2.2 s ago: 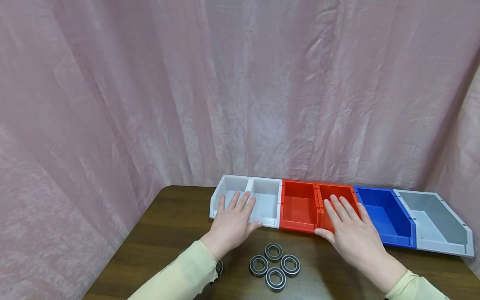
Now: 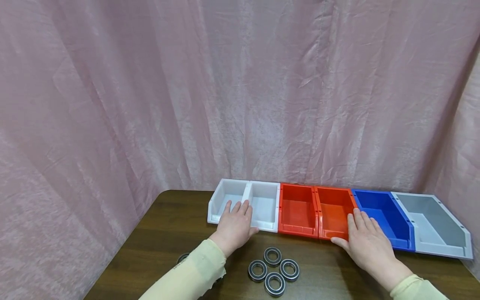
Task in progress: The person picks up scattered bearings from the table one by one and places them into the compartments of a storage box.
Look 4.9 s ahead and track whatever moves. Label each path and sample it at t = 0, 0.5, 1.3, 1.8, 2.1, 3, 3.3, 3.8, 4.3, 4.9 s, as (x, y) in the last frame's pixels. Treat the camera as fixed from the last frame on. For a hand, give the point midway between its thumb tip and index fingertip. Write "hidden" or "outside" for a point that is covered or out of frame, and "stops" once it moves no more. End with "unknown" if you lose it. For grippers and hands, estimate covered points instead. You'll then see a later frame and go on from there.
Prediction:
multicolored compartment storage box: (318, 213) (315, 214) (305, 214) (298, 214) (293, 215) (283, 215) stops
left hand: (252, 218) (248, 218) (239, 219) (232, 220) (228, 220) (218, 221) (219, 221) (245, 217) stops
right hand: (337, 226) (335, 227) (324, 227) (317, 229) (311, 229) (301, 230) (301, 229) (319, 223) (340, 227) (339, 227)

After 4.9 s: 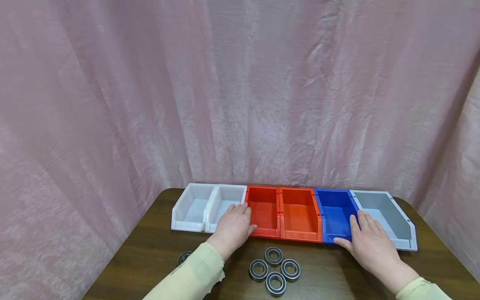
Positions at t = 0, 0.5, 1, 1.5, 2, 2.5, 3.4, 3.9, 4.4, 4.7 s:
multicolored compartment storage box: (281, 215) (277, 214) (271, 214) (265, 214) stops
left hand: (250, 218) (245, 218) (239, 218) (235, 219) (232, 220) stops
right hand: (340, 228) (334, 228) (327, 228) (322, 229) (318, 229) (319, 230) (319, 230) (320, 228) (313, 231) (305, 242)

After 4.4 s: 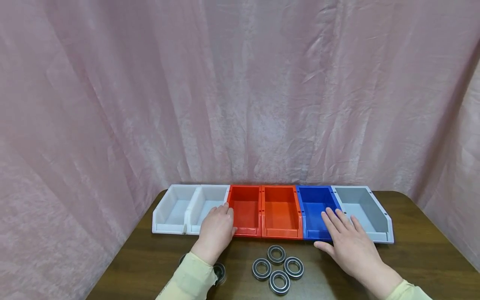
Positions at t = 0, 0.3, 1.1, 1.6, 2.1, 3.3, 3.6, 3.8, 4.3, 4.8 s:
black and silver ball bearing: (293, 267) (293, 267) (293, 267) (293, 267) (293, 267) (294, 266) (294, 265) (295, 265) (305, 265) (319, 255)
right hand: (315, 228) (308, 239) (291, 264) (286, 265) (283, 267) (287, 267) (288, 266) (289, 266) (299, 266) (311, 257)

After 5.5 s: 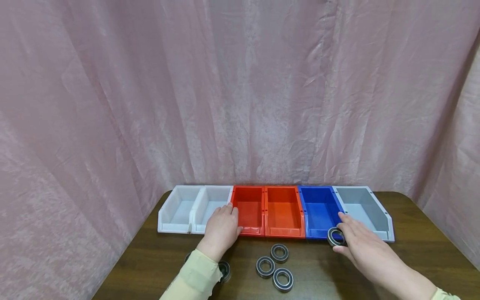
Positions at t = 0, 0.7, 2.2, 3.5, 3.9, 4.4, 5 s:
black and silver ball bearing: (337, 237) (355, 223) (357, 208) (353, 210) (353, 212) stops
right hand: (332, 238) (350, 225) (355, 207) (353, 211) stops

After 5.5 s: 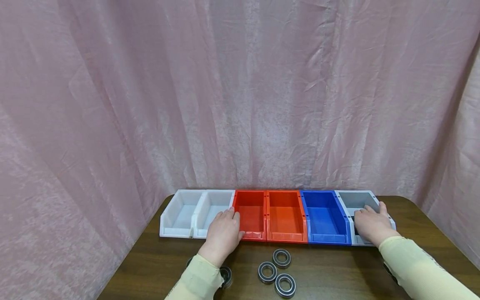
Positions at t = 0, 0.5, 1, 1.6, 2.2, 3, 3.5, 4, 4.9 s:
right hand: (357, 218) (355, 219) (352, 213) (342, 216) (310, 238) (281, 268) (279, 278) (281, 284) (285, 285)

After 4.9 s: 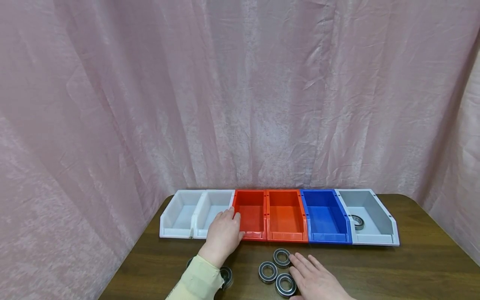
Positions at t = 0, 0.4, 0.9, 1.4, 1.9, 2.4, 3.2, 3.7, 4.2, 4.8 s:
black and silver ball bearing: (286, 285) (286, 285) (286, 285) (286, 285) (285, 285) (286, 283) (300, 263) (310, 250) (318, 241) (323, 233)
right hand: (285, 285) (280, 285) (280, 285) (278, 285) (279, 286) (279, 283) (293, 264) (304, 251) (312, 242) (318, 234)

